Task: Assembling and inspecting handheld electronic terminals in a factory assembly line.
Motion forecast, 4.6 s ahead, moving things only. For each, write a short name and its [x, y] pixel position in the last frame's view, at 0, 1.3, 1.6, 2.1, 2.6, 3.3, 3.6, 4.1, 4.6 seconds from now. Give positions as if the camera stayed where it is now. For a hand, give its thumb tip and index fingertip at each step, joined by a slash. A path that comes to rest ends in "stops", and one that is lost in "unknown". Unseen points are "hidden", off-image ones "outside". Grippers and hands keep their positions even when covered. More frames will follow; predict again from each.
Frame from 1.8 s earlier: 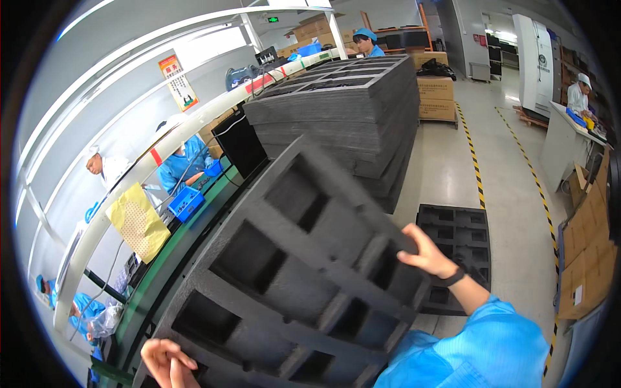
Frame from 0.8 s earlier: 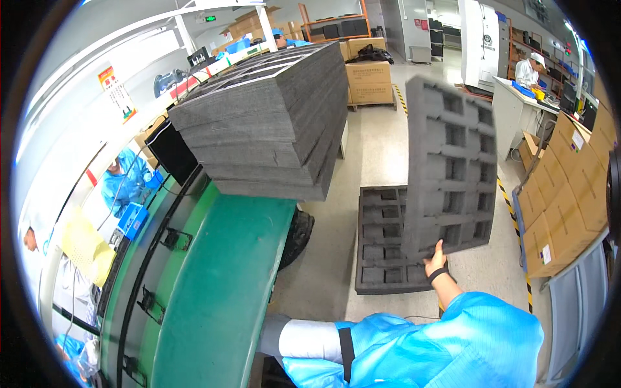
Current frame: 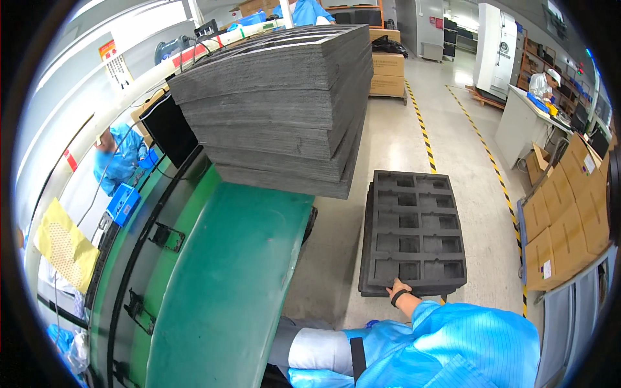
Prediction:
empty black foam tray: [415, 229] [410, 190] stops
black foam tray of housings: [277, 50] [283, 46] [277, 46] [282, 74] [328, 146] [252, 292] [235, 340] [241, 326] [237, 348]
left hand: outside outside outside outside/[212, 374] [185, 264]/[228, 231] outside outside outside outside
right hand: [388, 291]/[397, 281] [240, 87]/[222, 57] [237, 94]/[222, 57] [326, 139]/[281, 76] [482, 229]/[471, 254] [404, 217]/[408, 215] [291, 237]/[284, 232] [265, 220]/[260, 210] [243, 226]/[232, 207]

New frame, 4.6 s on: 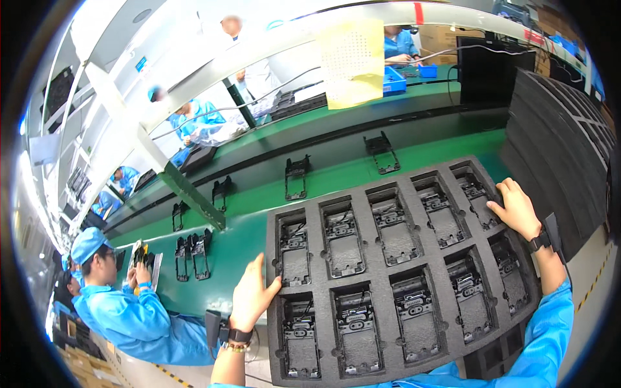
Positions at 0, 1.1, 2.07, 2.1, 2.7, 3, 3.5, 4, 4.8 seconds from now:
black plastic terminal housing: [294, 250] [256, 212] [370, 161] [369, 162] [370, 165] [368, 163] [372, 175] [371, 179] [369, 180]
black plastic terminal housing: [478, 197] [475, 188] [393, 190] [393, 191] [395, 193] [390, 179] [380, 199] stops
left hand: [278, 278]/[264, 262] [255, 210]/[257, 184] [356, 205]/[355, 178] [357, 205]/[356, 178] [334, 179]/[366, 175] [332, 178]/[361, 172] [366, 200]/[339, 185] [367, 201]/[341, 188] [365, 199]/[343, 189]
right hand: [494, 204]/[499, 183] [492, 178]/[493, 175] [403, 185]/[398, 164] [403, 185]/[398, 164] [400, 180]/[395, 168] [412, 152]/[396, 157] [390, 182]/[381, 183] [391, 184]/[375, 187] [395, 180]/[377, 191]

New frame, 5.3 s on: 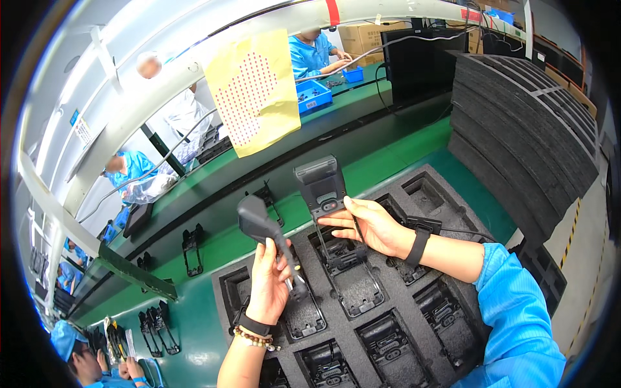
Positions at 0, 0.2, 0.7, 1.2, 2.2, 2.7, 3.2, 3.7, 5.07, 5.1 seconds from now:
black plastic terminal housing: [272, 242] [287, 239] [287, 240] [285, 243] [299, 242] [300, 243] [300, 244] [301, 242] [279, 241] [281, 237]
black plastic terminal housing: [330, 210] [332, 211] [332, 214] [340, 208] [333, 224] [332, 225] [336, 222] [335, 195] [329, 182] [329, 182]
left hand: [265, 239]/[276, 239] [269, 241]/[278, 243] [268, 241]/[279, 244] [257, 239]/[280, 227] [303, 257]/[283, 229] [302, 256]/[288, 230] [297, 250]/[292, 234] [301, 246]/[297, 234] [269, 244]/[252, 227] [268, 244]/[253, 227]
right hand: [348, 196]/[327, 206] [350, 195]/[332, 209] [351, 197]/[332, 208] [355, 195]/[344, 218] [331, 232]/[317, 233] [330, 233]/[317, 234] [333, 214]/[321, 239] [346, 179]/[336, 184] [321, 252]/[312, 238] [323, 244]/[315, 232]

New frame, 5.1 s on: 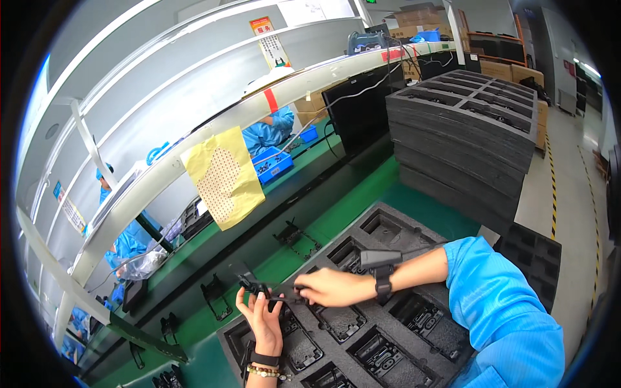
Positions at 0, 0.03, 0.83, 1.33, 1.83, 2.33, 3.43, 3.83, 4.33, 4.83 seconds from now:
black plastic terminal housing: [267, 291] [268, 287] [363, 182] [360, 184] [350, 192] stops
left hand: [260, 296]/[244, 286] [260, 296]/[245, 285] [272, 298]/[265, 284] [269, 299]/[267, 285] [330, 309]/[325, 293] [339, 329]/[350, 318] [335, 323]/[342, 310] [332, 315]/[338, 294] stops
right hand: [303, 295]/[295, 285] [304, 288]/[296, 280] [375, 186]/[375, 184] [369, 185]/[376, 183] [307, 318]/[294, 310] [317, 323]/[304, 318] [321, 325]/[299, 318] [315, 321]/[300, 310] stops

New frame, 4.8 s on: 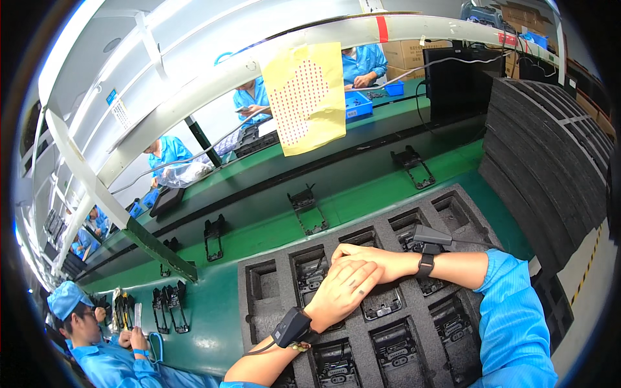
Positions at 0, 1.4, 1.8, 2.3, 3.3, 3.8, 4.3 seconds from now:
left hand: [366, 286]/[381, 269] [373, 289]/[397, 269] [373, 299]/[395, 283] [372, 292]/[400, 272] [375, 298]/[403, 279] [376, 303]/[394, 287] [374, 297]/[392, 278]

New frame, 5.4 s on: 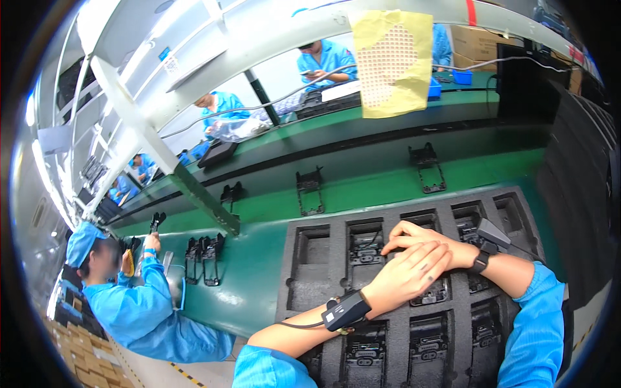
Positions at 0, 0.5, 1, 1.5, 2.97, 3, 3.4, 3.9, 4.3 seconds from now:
black plastic terminal housing: [366, 249] [366, 249] [366, 249] [366, 249] [353, 244] [349, 243] [374, 193] [389, 223] [387, 219]
black plastic terminal housing: [471, 231] [471, 231] [471, 231] [471, 231] [473, 251] [471, 250] [473, 189] [437, 204] [434, 206]
left hand: [428, 275]/[446, 251] [428, 272]/[441, 252] [430, 284]/[446, 271] [430, 278]/[445, 266] [341, 243]/[341, 237] [339, 241]/[340, 236] [360, 213]/[366, 186] [392, 230]/[401, 206] [360, 201]/[399, 197]
right hand: [406, 267]/[388, 254] [407, 267]/[391, 252] [402, 261]/[388, 253] [403, 257]/[388, 252] [482, 230]/[480, 221] [483, 228]/[481, 220] [482, 193]/[481, 149] [436, 211]/[428, 186] [437, 193]/[418, 184]

